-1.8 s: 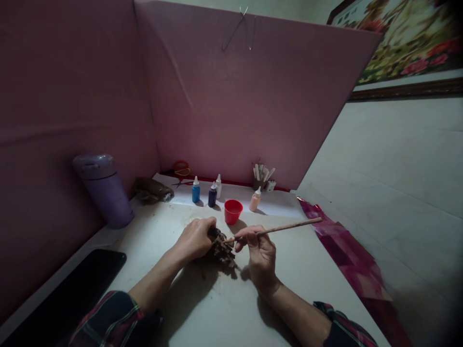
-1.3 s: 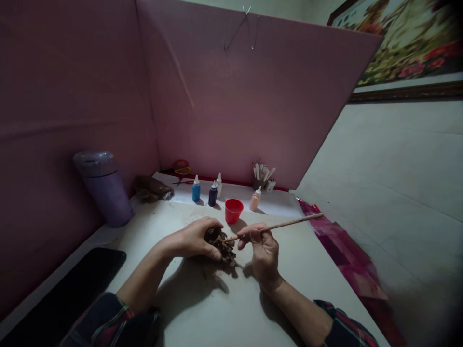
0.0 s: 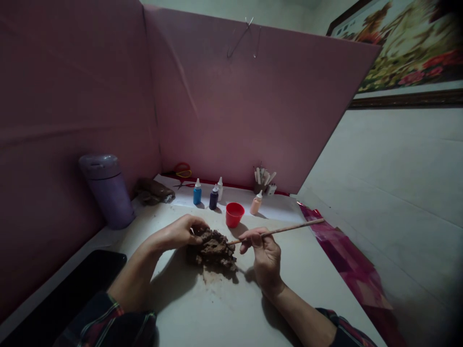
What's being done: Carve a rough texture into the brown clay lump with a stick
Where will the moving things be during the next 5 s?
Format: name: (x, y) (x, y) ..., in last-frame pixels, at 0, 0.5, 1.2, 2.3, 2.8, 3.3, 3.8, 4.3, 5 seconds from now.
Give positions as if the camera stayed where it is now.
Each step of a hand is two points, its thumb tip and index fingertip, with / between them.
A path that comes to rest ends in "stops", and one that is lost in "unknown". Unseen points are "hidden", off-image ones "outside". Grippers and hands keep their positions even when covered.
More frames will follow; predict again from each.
left hand: (201, 242)/(212, 234) (201, 237)/(208, 236) (198, 236)/(207, 230) (206, 236)/(205, 237) (211, 236)/(213, 241) (215, 237)/(214, 224) (212, 238)/(217, 237) (213, 233)/(214, 240) (202, 240)/(206, 238)

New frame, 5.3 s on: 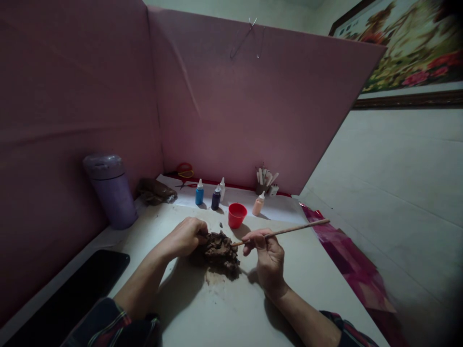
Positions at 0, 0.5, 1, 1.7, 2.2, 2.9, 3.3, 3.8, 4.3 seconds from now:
long wooden stick: (281, 232) (280, 232) (280, 232) (280, 232) (297, 238) (279, 243) (300, 240) (290, 244) (284, 237)
left hand: (202, 241)/(205, 242) (203, 239)/(204, 242) (213, 244)/(216, 237) (219, 243)/(224, 236) (219, 244)/(223, 239) (220, 241)/(224, 241) (220, 243)/(226, 239) (228, 241)/(230, 239) (227, 244)/(226, 236)
right hand: (258, 234)/(248, 240) (258, 234)/(248, 240) (258, 234)/(249, 240) (257, 234)/(248, 240) (272, 236)/(260, 240) (253, 241)/(242, 244) (269, 238)/(258, 242) (264, 240)/(253, 244) (259, 235)/(248, 240)

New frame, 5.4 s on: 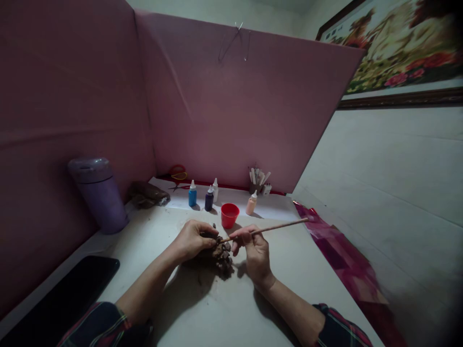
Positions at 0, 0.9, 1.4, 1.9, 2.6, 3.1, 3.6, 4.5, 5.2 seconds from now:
long wooden stick: (264, 229) (270, 248) (272, 242) (266, 235) (274, 238) (276, 235) (278, 232) (278, 232) (275, 238)
left hand: (217, 243)/(219, 236) (215, 243)/(216, 237) (213, 244)/(215, 237) (212, 244)/(215, 238) (215, 238)/(216, 238) (215, 238)/(216, 237) (210, 219)/(212, 218) (214, 232)/(214, 238) (212, 243)/(214, 239)
right hand: (244, 231)/(235, 238) (244, 243)/(233, 245) (246, 237)/(235, 239) (242, 233)/(232, 238) (248, 234)/(236, 237) (255, 231)/(244, 233) (256, 228)/(245, 230) (257, 229)/(246, 231) (254, 237)/(244, 241)

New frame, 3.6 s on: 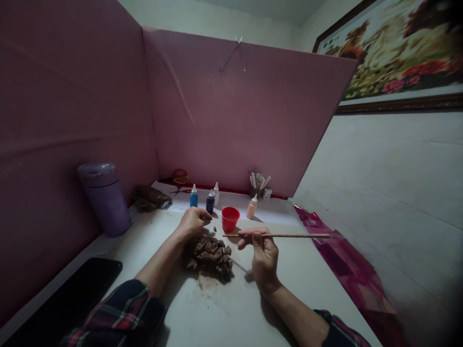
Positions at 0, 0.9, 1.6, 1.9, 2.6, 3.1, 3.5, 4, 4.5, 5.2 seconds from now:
long wooden stick: (276, 235) (276, 236) (274, 241) (274, 243) (271, 242) (273, 240) (273, 240) (271, 243) stops
left hand: (211, 223)/(212, 222) (215, 235)/(214, 241) (213, 246)/(214, 242) (209, 246)/(212, 243) (206, 242)/(212, 241) (215, 250)/(215, 241) (211, 248)/(214, 244) (207, 246)/(214, 243) (207, 247)/(209, 242) (208, 249)/(209, 247)
right hand: (256, 231)/(245, 234) (256, 232)/(246, 235) (253, 240)/(243, 244) (254, 241)/(244, 245) (250, 240)/(240, 244) (253, 239)/(244, 243) (252, 239)/(242, 242) (249, 242)/(238, 246) stops

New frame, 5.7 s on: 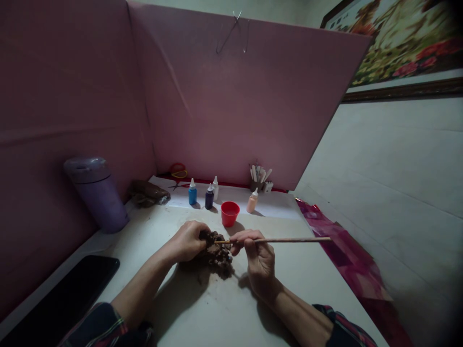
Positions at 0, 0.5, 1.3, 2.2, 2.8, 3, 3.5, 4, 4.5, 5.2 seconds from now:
long wooden stick: (273, 241) (271, 244) (247, 224) (277, 234) (252, 225) (245, 222) (249, 249) (271, 230) (268, 231) (249, 225)
left hand: (202, 243)/(210, 242) (206, 243)/(212, 241) (203, 246)/(212, 242) (203, 247)/(213, 241) (206, 244)/(215, 243) (206, 244)/(214, 243) (206, 243)/(213, 242) (205, 244)/(213, 241) (205, 245)/(218, 239) (206, 245)/(217, 242)
right hand: (248, 238)/(237, 242) (245, 246)/(235, 250) (229, 230)/(228, 240) (251, 235)/(242, 243) (233, 229)/(230, 239) (234, 222)/(232, 231) (220, 250)/(215, 254) (249, 230)/(242, 237) (243, 232)/(239, 243) (226, 233)/(225, 243)

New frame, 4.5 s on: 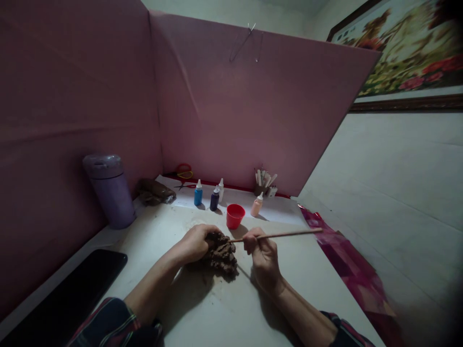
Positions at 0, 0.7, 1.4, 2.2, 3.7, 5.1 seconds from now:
long wooden stick: (275, 235) (256, 228) (276, 234) (267, 225) (275, 227) (280, 241)
left hand: (211, 246)/(223, 241) (212, 246)/(222, 244) (211, 247)/(225, 244) (237, 245)/(238, 246) (222, 258)/(227, 233) (217, 249)/(226, 242)
right hand: (250, 235)/(246, 245) (233, 234)/(231, 245) (250, 237)/(242, 246) (241, 232)/(240, 239) (259, 227)/(256, 239) (255, 242)/(250, 254)

